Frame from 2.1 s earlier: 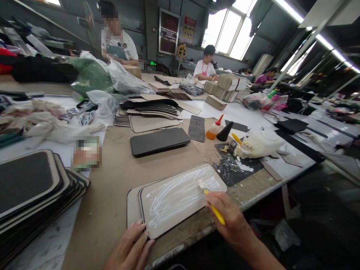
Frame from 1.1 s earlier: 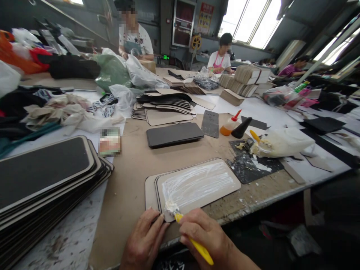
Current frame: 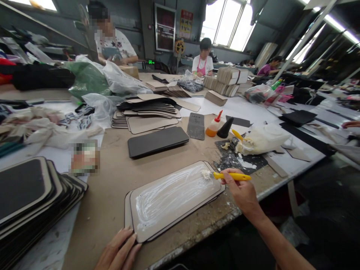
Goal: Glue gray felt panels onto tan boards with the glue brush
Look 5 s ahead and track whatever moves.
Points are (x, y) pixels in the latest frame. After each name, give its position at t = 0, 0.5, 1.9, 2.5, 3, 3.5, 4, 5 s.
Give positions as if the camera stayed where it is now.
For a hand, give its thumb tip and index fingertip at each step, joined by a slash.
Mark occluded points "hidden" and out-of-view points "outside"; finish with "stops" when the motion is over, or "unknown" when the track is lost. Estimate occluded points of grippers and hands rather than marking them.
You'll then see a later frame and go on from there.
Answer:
yellow-handled glue brush: (227, 176) (238, 176) (183, 136) (181, 125) (217, 147) (220, 179) (218, 178) (218, 175)
gray felt panel: (158, 140) (158, 140) (157, 139) (152, 129) (153, 157) (178, 196) (179, 193) (176, 195)
right hand: (227, 173)/(226, 174) (233, 169)/(227, 177) (184, 135)/(186, 137) (180, 125)/(179, 127) (200, 152)/(207, 159) (214, 180)/(217, 183) (214, 180)/(215, 183) (211, 179)/(218, 181)

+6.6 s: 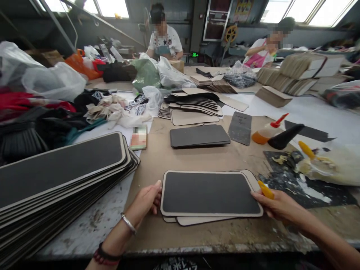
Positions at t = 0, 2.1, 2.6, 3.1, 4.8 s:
yellow-handled glue brush: (267, 192) (128, 144) (128, 138) (216, 172) (347, 163)
tan rounded board: (210, 194) (40, 170) (28, 181) (93, 160) (93, 160)
gray felt panel: (210, 193) (44, 168) (29, 180) (93, 159) (93, 159)
left hand: (165, 180)/(165, 195) outside unknown
right hand: (248, 192)/(262, 205) (100, 140)/(118, 145) (112, 139)/(127, 147) (211, 157)/(212, 168) (344, 160)/(342, 162)

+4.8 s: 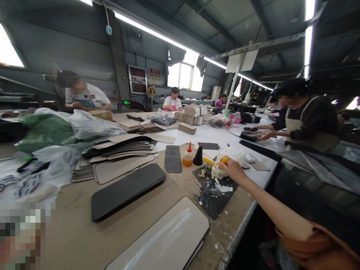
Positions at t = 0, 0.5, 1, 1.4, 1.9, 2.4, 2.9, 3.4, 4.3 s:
yellow-handled glue brush: (222, 164) (207, 182) (182, 211) (149, 251) outside (208, 242) (202, 214) (152, 267) (192, 226)

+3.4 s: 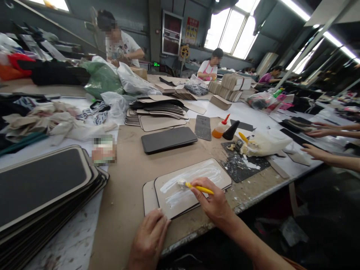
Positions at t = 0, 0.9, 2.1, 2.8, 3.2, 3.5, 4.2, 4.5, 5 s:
yellow-handled glue brush: (196, 187) (226, 177) (239, 160) (221, 148) (198, 135) (195, 132) (208, 103) (246, 125) (232, 175)
gray felt panel: (169, 139) (169, 139) (169, 139) (169, 139) (169, 139) (171, 137) (169, 112) (187, 140) (196, 185)
left hand: (164, 226)/(169, 220) (162, 230)/(168, 220) (160, 226)/(165, 218) (156, 190)/(157, 187) (154, 153)/(153, 145) (154, 152)/(155, 146) (142, 142)/(133, 143) (140, 158)/(139, 162) (162, 193)/(164, 201)
right hand: (194, 189)/(191, 188) (223, 176)/(223, 177) (233, 159)/(233, 160) (214, 144)/(215, 149) (196, 135)/(197, 138) (193, 133)/(195, 135) (193, 105)/(200, 115) (225, 125)/(233, 136) (225, 176)/(229, 180)

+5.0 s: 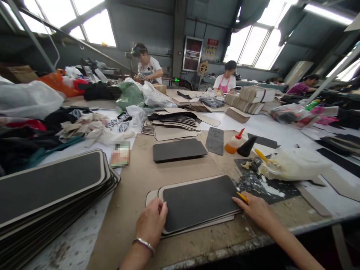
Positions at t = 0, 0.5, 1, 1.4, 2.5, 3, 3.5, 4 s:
yellow-handled glue brush: (244, 198) (241, 198) (242, 199) (240, 196) (228, 188) (226, 193) (235, 201) (246, 220)
tan rounded board: (198, 204) (198, 204) (196, 207) (195, 205) (183, 214) (184, 214) (189, 210) (186, 211)
gray felt panel: (200, 202) (200, 202) (198, 203) (189, 203) (182, 209) stops
left hand: (163, 204)/(163, 213) (161, 203)/(159, 213) (161, 212)/(159, 210) (145, 206)/(146, 211) (147, 209)/(144, 222) stops
right hand: (235, 197)/(241, 203) (234, 197)/(239, 204) (237, 195)/(239, 201) (227, 198)/(234, 206) (223, 190)/(225, 193) (226, 197)/(220, 194) (228, 203)/(232, 208) (226, 204)/(233, 211)

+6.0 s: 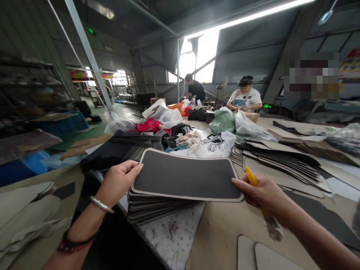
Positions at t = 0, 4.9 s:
tan rounded board: (186, 177) (178, 177)
gray felt panel: (186, 176) (178, 177)
left hand: (145, 167)/(144, 171) outside

